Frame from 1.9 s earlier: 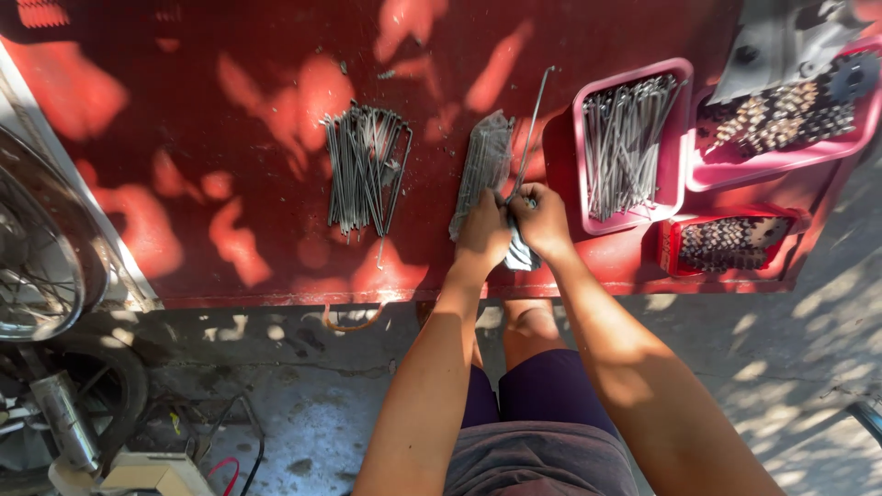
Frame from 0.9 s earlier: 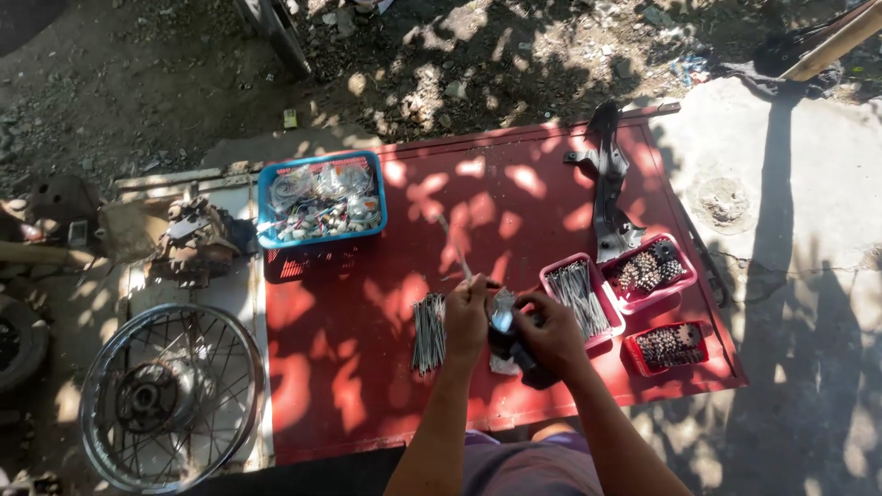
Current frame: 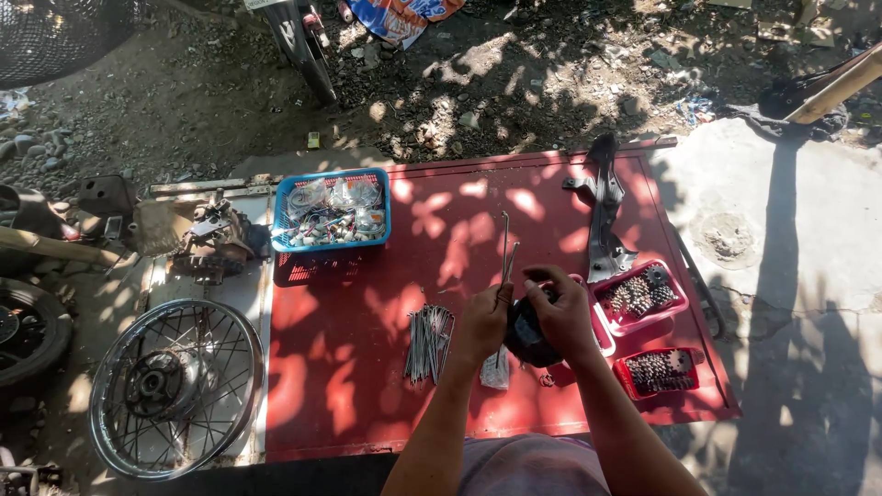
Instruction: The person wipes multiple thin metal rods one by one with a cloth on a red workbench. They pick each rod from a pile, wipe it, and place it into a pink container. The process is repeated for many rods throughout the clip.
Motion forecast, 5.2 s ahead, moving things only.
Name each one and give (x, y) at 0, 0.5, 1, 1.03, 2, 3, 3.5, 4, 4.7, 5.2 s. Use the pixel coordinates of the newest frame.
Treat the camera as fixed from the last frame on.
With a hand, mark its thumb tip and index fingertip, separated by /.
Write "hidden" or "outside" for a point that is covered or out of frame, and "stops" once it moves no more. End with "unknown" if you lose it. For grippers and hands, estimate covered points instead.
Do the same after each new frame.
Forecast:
blue-grey cloth: (531, 333) (543, 339) (541, 343) (541, 341) (547, 340) (550, 306) (564, 285) (615, 328) (535, 320) (508, 321)
thin metal spoke: (509, 271) (526, 277) hidden hidden hidden (549, 268) (555, 295) (540, 306) (518, 322) (474, 316)
small bunch of metal spokes: (504, 258) (512, 267) (539, 272) (539, 273) (497, 257) (521, 262) (533, 274) (541, 300) (474, 302) (416, 304)
left hand: (508, 279)/(511, 312) (527, 300)/(522, 311) (525, 310)/(529, 308) (523, 310)/(528, 311) (483, 270)/(498, 301) (531, 294)/(535, 307) (543, 312)/(535, 330) (554, 345)/(543, 354) (495, 350)/(493, 357) (432, 345)/(422, 361)
right hand: (528, 285)/(523, 274) (528, 277)/(518, 281) (525, 277)/(526, 301) (529, 273)/(528, 298) (526, 298)/(510, 262) (564, 251)/(582, 236) (570, 255)/(567, 256) (608, 274)/(617, 297) (545, 286)/(545, 297) (515, 283)/(499, 303)

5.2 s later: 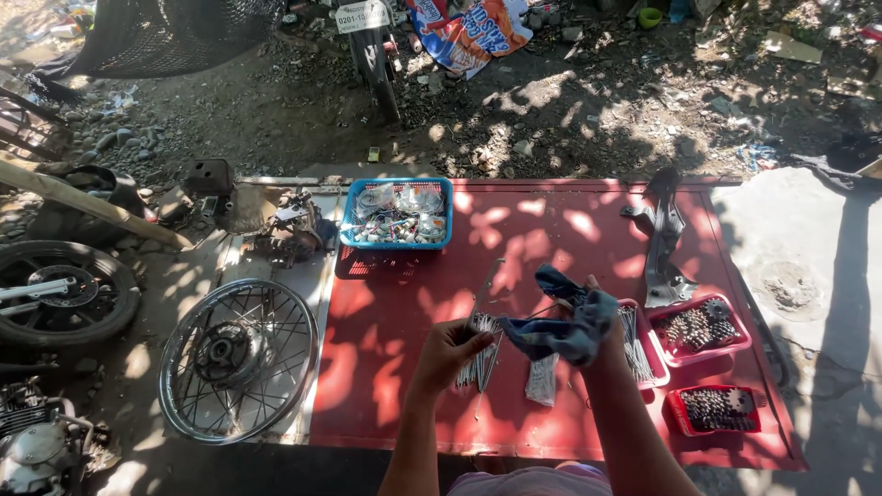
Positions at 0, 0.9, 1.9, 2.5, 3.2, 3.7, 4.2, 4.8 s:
blue-grey cloth: (565, 325) (591, 324) (678, 295) (592, 297) (604, 279) (600, 286) (577, 302) (577, 314)
thin metal spoke: (535, 314) (559, 318) (548, 275) (559, 282) (572, 290) (575, 293) (587, 289) (558, 311)
small bunch of metal spokes: (482, 295) (517, 294) (487, 279) (553, 289) (526, 281) (525, 287) (531, 292) (502, 299)
left hand: (494, 335)/(483, 350) (520, 322)/(516, 341) (501, 301)/(511, 320) (569, 310)/(552, 339) (532, 304)/(533, 317) (546, 303)/(551, 310) (550, 301)/(556, 319) (513, 314)/(517, 338)
right hand: (574, 289)/(558, 307) (606, 292)/(593, 325) (669, 265)/(654, 259) (594, 274)/(582, 274) (627, 256)/(612, 257) (618, 271)/(601, 275) (606, 277)/(589, 282) (622, 279)/(604, 284)

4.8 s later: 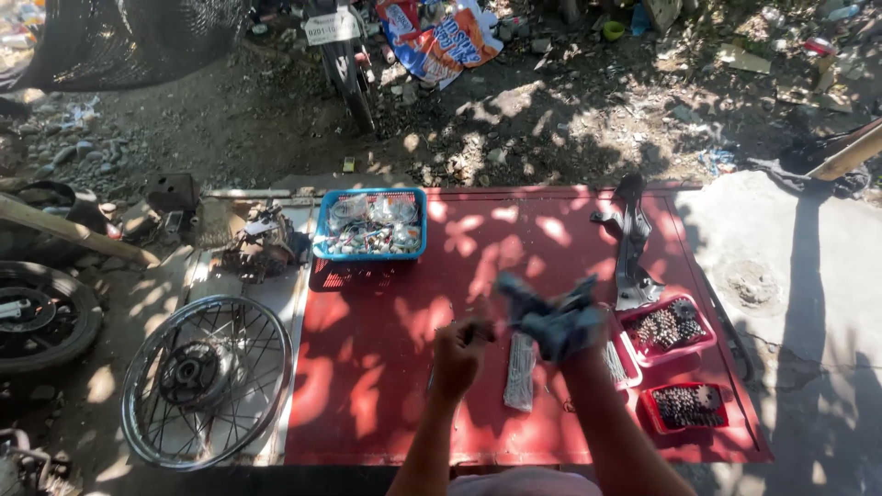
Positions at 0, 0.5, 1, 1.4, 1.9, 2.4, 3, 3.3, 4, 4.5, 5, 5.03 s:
blue-grey cloth: (554, 318) (569, 332) (519, 412) (526, 417) (619, 387) (675, 366) (631, 360) (621, 362) (613, 284) (601, 280) (593, 279) (593, 278)
thin metal spoke: (535, 317) (513, 336) (504, 314) (503, 359) (540, 326) (608, 320) (611, 312) (602, 319) hidden hidden hidden hidden
thin metal spoke: hidden hidden hidden hidden hidden hidden hidden hidden (595, 294) (600, 269) (567, 289) (572, 292)
small bunch of metal spokes: (480, 306) (469, 314) (480, 317) (484, 299) (470, 284) (559, 271) (582, 293) (569, 306) hidden hidden hidden hidden
left hand: (490, 321)/(496, 345) (473, 335)/(479, 363) (498, 329)/(507, 346) (504, 330)/(510, 324) (493, 296)/(505, 298) (583, 287)/(589, 297) (610, 315)/(609, 322) (588, 316)/(593, 325) (586, 313)/(590, 316) (593, 301)/(602, 307) (551, 311)/(557, 318) (544, 311)/(551, 317)
right hand: (596, 283)/(579, 288) (555, 313)/(506, 309) (482, 360)/(497, 365) (494, 379)/(501, 395) (585, 356)/(587, 372) (644, 341)/(646, 361) (612, 331)/(616, 333) (610, 333)/(611, 339) (618, 274)/(607, 276) (599, 261)/(598, 274) (604, 266)/(600, 259) (602, 268)/(601, 260)

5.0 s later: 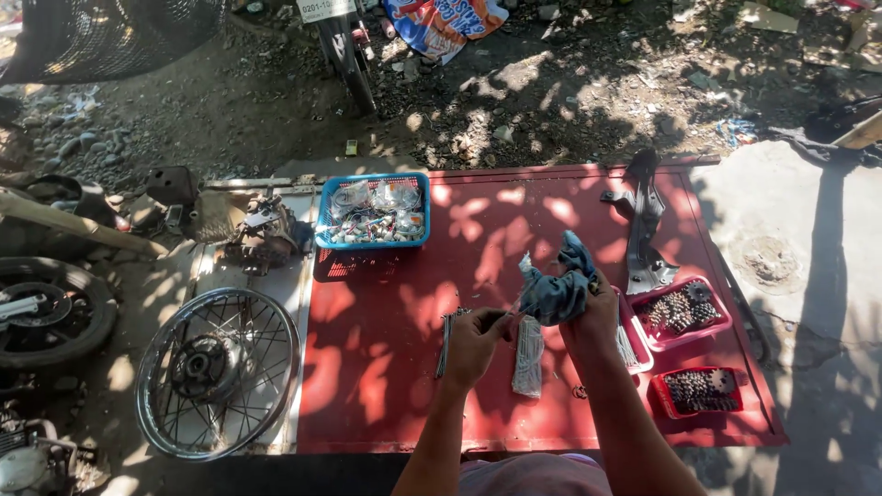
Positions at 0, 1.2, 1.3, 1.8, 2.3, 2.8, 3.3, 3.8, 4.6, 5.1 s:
blue-grey cloth: (557, 285) (539, 322) (548, 313) (584, 331) (602, 289) (599, 340) (574, 295) (484, 313) (544, 281) (521, 289)
thin metal spoke: (537, 299) (504, 320) (513, 317) (513, 300) (560, 282) (532, 311) (538, 287) (514, 288) (507, 293) (546, 263)
small bunch of metal spokes: hidden (465, 281) (473, 286) (450, 267) (509, 261) (469, 267) (479, 276) (464, 281) (462, 291) (492, 274)
left hand: (510, 317)/(517, 322) (469, 315)/(475, 313) (477, 319)/(484, 316) (459, 294)/(465, 286) (517, 286)/(523, 281) (487, 291)/(486, 284) (487, 304)/(492, 308) (464, 314)/(475, 323) (474, 310)/(479, 311) (500, 312)/(501, 323)
right hand: (567, 275)/(565, 267) (556, 308)/(555, 286) (568, 299)/(573, 279) (587, 310)/(568, 296) (618, 269)/(612, 250) (584, 329)/(571, 325) (599, 270)/(600, 270) (485, 307)/(483, 322) (547, 295)/(535, 281) (539, 314)/(544, 268)

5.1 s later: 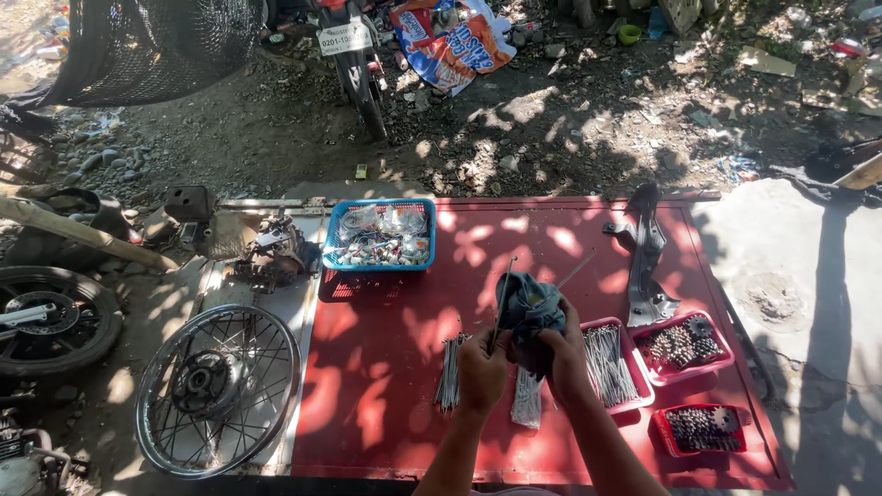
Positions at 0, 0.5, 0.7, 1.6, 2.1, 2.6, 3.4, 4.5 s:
blue-grey cloth: (529, 316) (521, 321) (527, 328) (524, 330) (579, 301) (550, 311) (512, 353) (540, 361)
thin metal spoke: (554, 289) (537, 276) (549, 292) (569, 300) (541, 304) (561, 304) (505, 311) (514, 294)
small bunch of metal spokes: (502, 299) (509, 298) (522, 309) (518, 289) (488, 306) (526, 291) (484, 258) (499, 268)
left hand: (509, 337)/(510, 348) (509, 331)/(506, 345) (511, 344)/(512, 345) (508, 321)/(510, 342) (500, 314)/(507, 316) (532, 329)/(537, 326) (507, 296)/(510, 298) (525, 312)/(521, 314)
right hand: (546, 339)/(552, 295) (548, 309)/(519, 311) (538, 306)/(522, 313) (539, 303)/(533, 307) (616, 285)/(599, 283) (569, 306)/(550, 305) (512, 340)/(504, 352) (555, 357)/(542, 342)

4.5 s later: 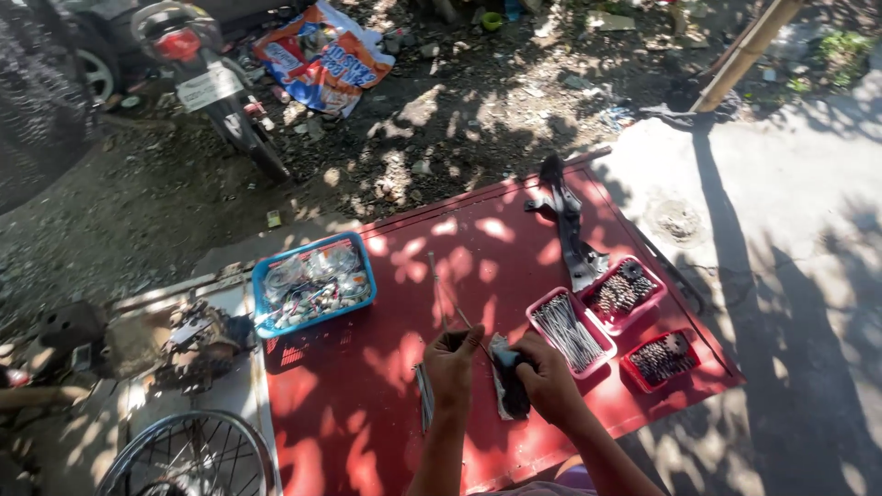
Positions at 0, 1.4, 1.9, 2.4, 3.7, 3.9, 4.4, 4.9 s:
blue-grey cloth: (510, 379) (593, 351) (522, 310) (512, 344) (514, 306) (509, 320) (517, 321) (528, 368)
thin metal spoke: (463, 318) (564, 314) hidden hidden hidden hidden hidden hidden
small bunch of metal spokes: (440, 296) (514, 334) (516, 337) (474, 341) (494, 333) (488, 336) (491, 338) (470, 364)
left hand: (480, 333)/(475, 335) (523, 347)/(538, 345) (516, 351)/(532, 361) (447, 360)/(451, 368) (488, 344)/(486, 340) (484, 348)/(481, 345) (486, 348)/(475, 348) (442, 337)/(435, 377)
right hand: (522, 370)/(506, 359) (582, 321)/(577, 325) (531, 300)/(535, 301) (501, 324)/(511, 339) (524, 286)/(506, 290) (517, 289)/(505, 295) (521, 287)/(508, 306) (498, 358)/(521, 371)

